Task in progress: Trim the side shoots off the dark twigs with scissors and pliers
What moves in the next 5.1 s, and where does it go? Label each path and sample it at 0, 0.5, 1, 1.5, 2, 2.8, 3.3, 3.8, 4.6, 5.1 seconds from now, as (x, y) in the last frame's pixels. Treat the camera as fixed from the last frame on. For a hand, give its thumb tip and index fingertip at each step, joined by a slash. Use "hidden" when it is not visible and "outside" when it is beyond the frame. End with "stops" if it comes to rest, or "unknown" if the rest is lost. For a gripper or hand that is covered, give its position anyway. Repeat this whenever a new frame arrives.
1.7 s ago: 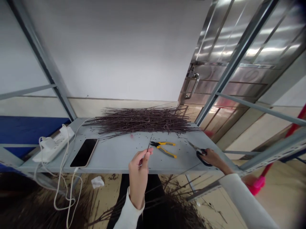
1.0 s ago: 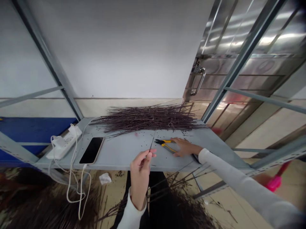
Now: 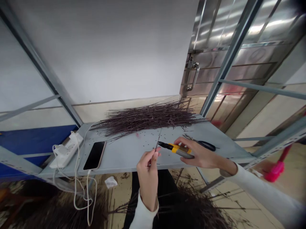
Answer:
yellow-handled pliers: (175, 149) (174, 151) (173, 149) (170, 148) (180, 158) (176, 150) (207, 152) (237, 153) (174, 144) (176, 145)
single thin dark twig: (155, 151) (157, 152) (158, 154) (158, 154) (162, 155) (161, 155) (151, 153) (146, 152) (124, 145) (125, 137)
branching dark twig: (163, 202) (163, 202) (163, 202) (163, 202) (163, 202) (163, 202) (163, 202) (163, 202) (163, 202) (162, 191)
left hand: (156, 151)/(160, 149) (159, 153)/(163, 150) (160, 154)/(166, 158) (162, 152)/(166, 153) (165, 152)/(171, 156) (163, 153)/(168, 160) (155, 150)/(159, 155) (149, 149)/(154, 153) (129, 142)/(132, 144) (129, 136)/(134, 137)
right hand: (182, 157)/(176, 149) (180, 160)/(173, 149) (176, 154)/(173, 146) (176, 153)/(173, 147) (188, 174)/(178, 165) (185, 150)/(181, 146) unknown

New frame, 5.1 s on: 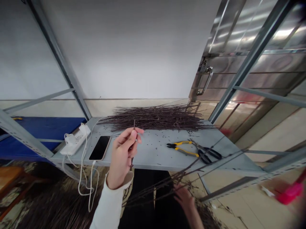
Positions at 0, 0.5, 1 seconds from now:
single thin dark twig: (134, 132) (142, 128) (147, 126)
branching dark twig: (165, 184) (153, 207) (147, 164)
right hand: (192, 193)/(179, 189) (170, 199)/(149, 179) (162, 160)/(151, 163)

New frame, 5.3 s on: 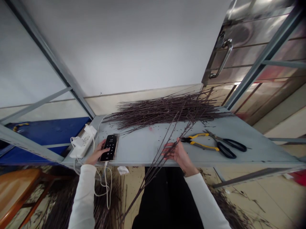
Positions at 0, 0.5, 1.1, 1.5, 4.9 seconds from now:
black-handled scissors: (223, 144) (223, 144) (223, 144) (223, 144) (182, 157)
branching dark twig: (163, 153) (163, 154) (161, 157) (159, 164) (162, 164)
left hand: (109, 146)/(108, 140) (156, 150)/(156, 143) (168, 145)/(168, 148) (158, 150)/(158, 146) (157, 152)/(158, 151)
right hand: (177, 139)/(166, 146) (176, 139)/(166, 148) (164, 145)/(152, 153) (162, 155)/(151, 166) (179, 156)/(186, 159)

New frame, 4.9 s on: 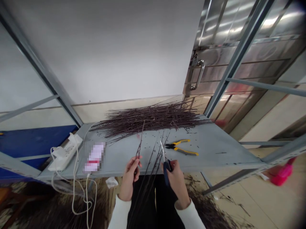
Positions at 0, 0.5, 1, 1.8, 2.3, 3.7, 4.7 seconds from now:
black-handled scissors: (166, 164) (162, 161) (178, 161) (184, 162) (180, 164) (179, 180) (179, 181)
branching dark twig: (144, 172) (149, 171) (148, 172) (144, 167) (147, 168) (145, 168) (152, 167)
left hand: (140, 159)/(142, 159) (153, 158)/(150, 156) (151, 156)/(149, 157) (142, 165)/(140, 169) (142, 167)/(142, 172) (144, 170)/(143, 176) (150, 174)/(154, 168)
right hand: (162, 162)/(169, 166) (159, 159)/(168, 162) (174, 154)/(175, 162) (183, 161)/(180, 170) (180, 170)/(179, 171) (173, 185)/(177, 180) (171, 176)/(182, 178)

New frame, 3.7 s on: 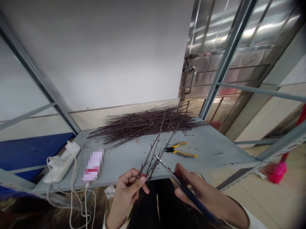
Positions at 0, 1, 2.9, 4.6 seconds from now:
black-handled scissors: (181, 183) (176, 189) hidden hidden
branching dark twig: (147, 173) (153, 172) (150, 175) (149, 178)
left hand: (146, 175)/(145, 182) (152, 180)/(155, 173) (154, 182)/(158, 173) (142, 167)/(143, 164)
right hand: (175, 189)/(179, 184) (173, 181)/(183, 181) unknown

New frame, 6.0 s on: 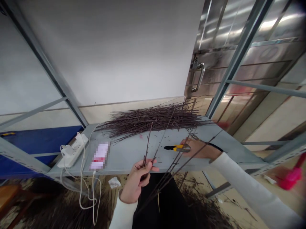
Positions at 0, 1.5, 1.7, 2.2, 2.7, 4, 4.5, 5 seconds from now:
yellow-handled pliers: hidden (176, 158) (176, 158) (175, 157) (168, 150) (172, 169) (172, 158) (171, 154)
branching dark twig: (155, 170) (159, 175) (159, 176) (160, 175) (156, 174) (157, 174) (157, 170) (152, 170)
left hand: (153, 162)/(155, 163) (156, 166)/(160, 167) (157, 166)/(160, 168) (157, 165)/(161, 167) (156, 161)/(156, 161) (159, 162)/(159, 166) (156, 161)/(159, 167) (152, 158)/(155, 164)

